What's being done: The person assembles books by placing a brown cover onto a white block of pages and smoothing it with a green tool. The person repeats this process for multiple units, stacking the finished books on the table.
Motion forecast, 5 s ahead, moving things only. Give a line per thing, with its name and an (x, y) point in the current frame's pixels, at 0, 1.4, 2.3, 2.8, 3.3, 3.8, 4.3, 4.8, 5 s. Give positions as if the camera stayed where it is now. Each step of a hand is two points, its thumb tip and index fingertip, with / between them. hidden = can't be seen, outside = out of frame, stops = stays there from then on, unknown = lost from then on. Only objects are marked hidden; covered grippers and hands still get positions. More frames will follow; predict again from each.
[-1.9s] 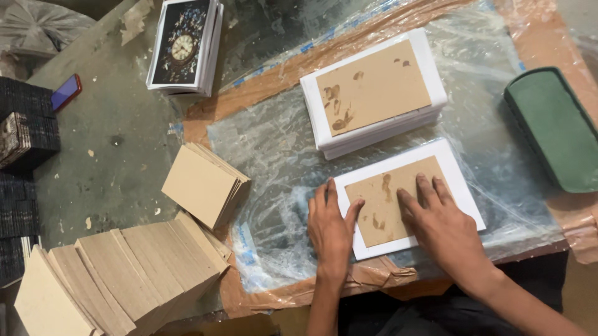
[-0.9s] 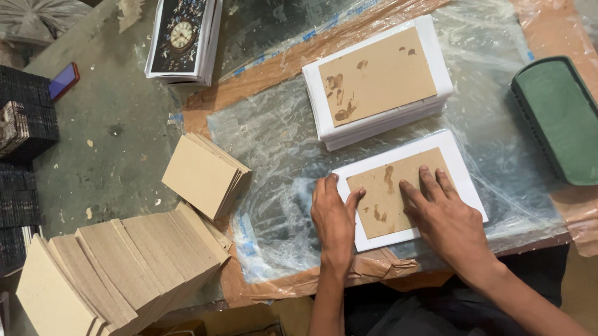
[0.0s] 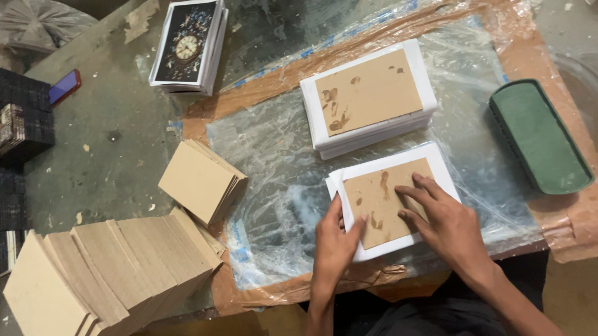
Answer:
green scrub brush: (540, 136) (540, 136) outside outside (502, 129) (497, 128) (530, 116) (596, 92) (590, 105)
brown board with white sheet: (392, 201) (367, 81) stops
left hand: (363, 214)/(347, 189) (341, 110)/(308, 67) (361, 235)/(338, 185) (347, 206)/(341, 189) (367, 233)/(345, 178) stops
right hand: (402, 213)/(402, 189) (517, 218)/(522, 190) outside outside (485, 164)/(500, 124) (489, 156)/(497, 123) (517, 147)/(528, 116) (568, 127)/(590, 92) (565, 127)/(591, 94)

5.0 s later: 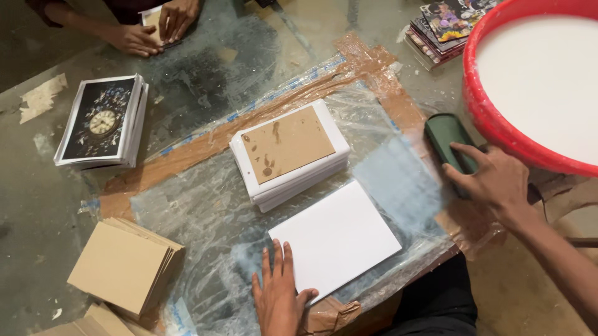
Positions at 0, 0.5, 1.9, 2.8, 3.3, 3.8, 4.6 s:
green scrub brush: (454, 154) (361, 220) (427, 175) stops
brown cover board: hidden hidden (112, 261) (337, 245) (332, 245) stops
left hand: (317, 296)/(285, 244) (311, 293)/(281, 241) (145, 251)/(130, 270) (325, 305)/(327, 271) (302, 255)/(271, 236) (299, 258)/(275, 245) (298, 254)/(269, 237)
right hand: (444, 170)/(452, 145) (353, 245)/(350, 209) (396, 233)/(391, 210) (383, 253)/(374, 230) (349, 260)/(341, 235) (348, 267)/(339, 241) (345, 262)/(338, 237)

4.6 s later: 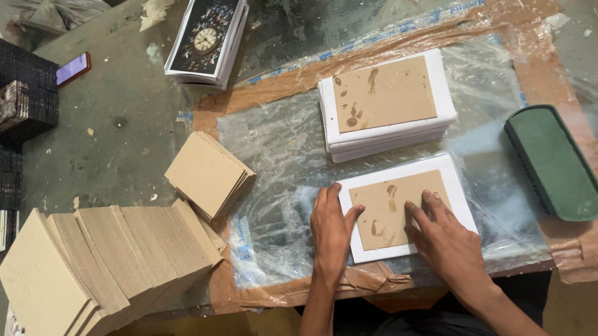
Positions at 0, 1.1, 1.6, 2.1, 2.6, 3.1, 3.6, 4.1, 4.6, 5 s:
green scrub brush: (553, 162) (553, 162) (553, 162) (553, 162) (553, 162) (553, 162) (553, 162) (553, 162) (553, 162) (511, 155)
brown cover board: (402, 209) (402, 209) (402, 209) (402, 209) (403, 211) (400, 210) (401, 210) (377, 89) (384, 97) (384, 97)
white paper sheet: (406, 208) (406, 208) (406, 208) (406, 208) (405, 209) (403, 208) (407, 207) (381, 88) (388, 97) (388, 97)
left hand: (362, 207)/(337, 183) (361, 205)/(337, 180) (362, 208)/(341, 197) (345, 194)/(335, 191) (368, 219)/(359, 201) (380, 237)/(362, 194) (380, 238)/(353, 206) (349, 132)/(324, 107) (348, 138)/(306, 119) (367, 249)/(345, 192)
right hand: (411, 229)/(410, 203) (408, 225)/(409, 202) (409, 228)/(408, 206) (408, 226)/(407, 204) (416, 225)/(419, 201) (417, 227)/(420, 201) (416, 226)/(415, 200) (511, 226)/(510, 202) (528, 216)/(534, 194) (480, 180)/(503, 139)

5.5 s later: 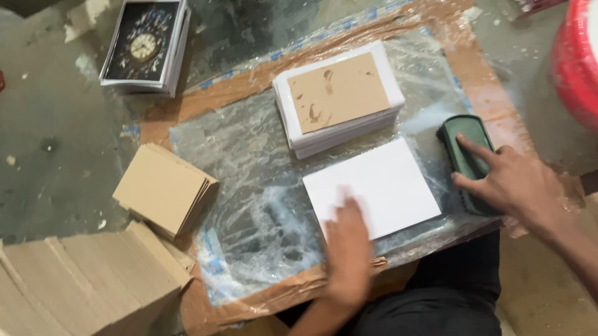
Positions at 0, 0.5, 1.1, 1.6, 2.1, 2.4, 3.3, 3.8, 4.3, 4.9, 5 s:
green scrub brush: (470, 162) (292, 209) (504, 178) (552, 157) (564, 157) (559, 143) (496, 153) stops
brown cover board: (160, 189) (160, 189) (160, 189) (160, 189) (149, 176) (156, 171) (371, 163) (381, 193) (375, 195) stops
left hand: (368, 235)/(362, 194) (450, 243)/(455, 211) (313, 256)/(300, 231) (229, 209)/(193, 206) (188, 170)/(166, 199) (195, 165)/(173, 187) (337, 218)/(335, 197) (368, 250)/(368, 217) (342, 196)/(314, 172) (341, 198)/(316, 188) (341, 198)/(311, 180)
right hand: (446, 179)/(458, 134) (290, 235)/(292, 188) (489, 182)/(519, 164) (528, 160)/(563, 141) (546, 155)/(578, 143) (544, 140)/(573, 128) (472, 181)/(449, 162) (421, 205)/(417, 182) (390, 205)/(385, 177) (388, 210)/(382, 180) (388, 211)/(382, 181)

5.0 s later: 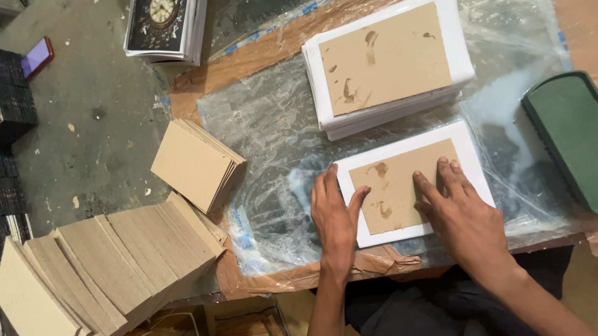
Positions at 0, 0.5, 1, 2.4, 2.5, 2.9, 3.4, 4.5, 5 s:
green scrub brush: (568, 140) (568, 140) (568, 140) (568, 140) (568, 140) (568, 140) (568, 140) (568, 140) (422, 159)
brown cover board: (408, 187) (408, 187) (408, 187) (407, 190) (406, 193) (404, 189) (406, 188) (378, 58) (378, 58)
white paper sheet: (413, 184) (413, 184) (413, 184) (410, 187) (408, 190) (405, 184) (412, 185) (381, 58) (381, 58)
left hand: (368, 189)/(337, 169) (368, 190)/(339, 176) (358, 214)/(338, 192) (366, 237)/(331, 213) (365, 240)/(332, 213) (375, 212)/(340, 171) (385, 223)/(355, 192) (350, 180)/(306, 145) (371, 235)/(350, 179)
right hand: (421, 206)/(418, 173) (421, 206)/(418, 174) (420, 206)/(416, 175) (417, 210)/(416, 178) (417, 208)/(415, 178) (419, 207)/(416, 176) (415, 202)/(415, 171) (584, 190)/outside (401, 191)/(407, 138)

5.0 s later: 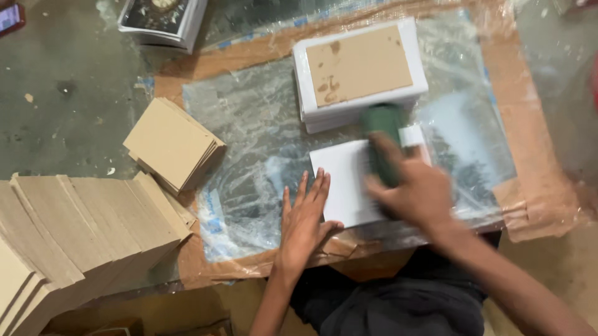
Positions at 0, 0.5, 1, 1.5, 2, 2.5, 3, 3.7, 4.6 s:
green scrub brush: (387, 157) (449, 147) (339, 183) (494, 135) stops
brown cover board: (168, 144) (168, 144) (168, 144) (165, 151) (168, 149) (377, 185) (372, 187) stops
left hand: (341, 229)/(325, 175) (423, 225)/(415, 201) (403, 268)/(391, 232) (207, 146)/(188, 161) (213, 142)/(204, 148) (335, 213)/(346, 194) (333, 220)/(348, 195) (337, 217)/(347, 200) (331, 198)/(327, 177)
right hand: (368, 186)/(375, 140) (434, 162)/(462, 115) (337, 201)/(342, 154) (446, 182)/(455, 156) (413, 195)/(413, 168) (424, 197)/(423, 176) (413, 208)/(417, 183) (417, 205)/(418, 181) (412, 197)/(412, 179)

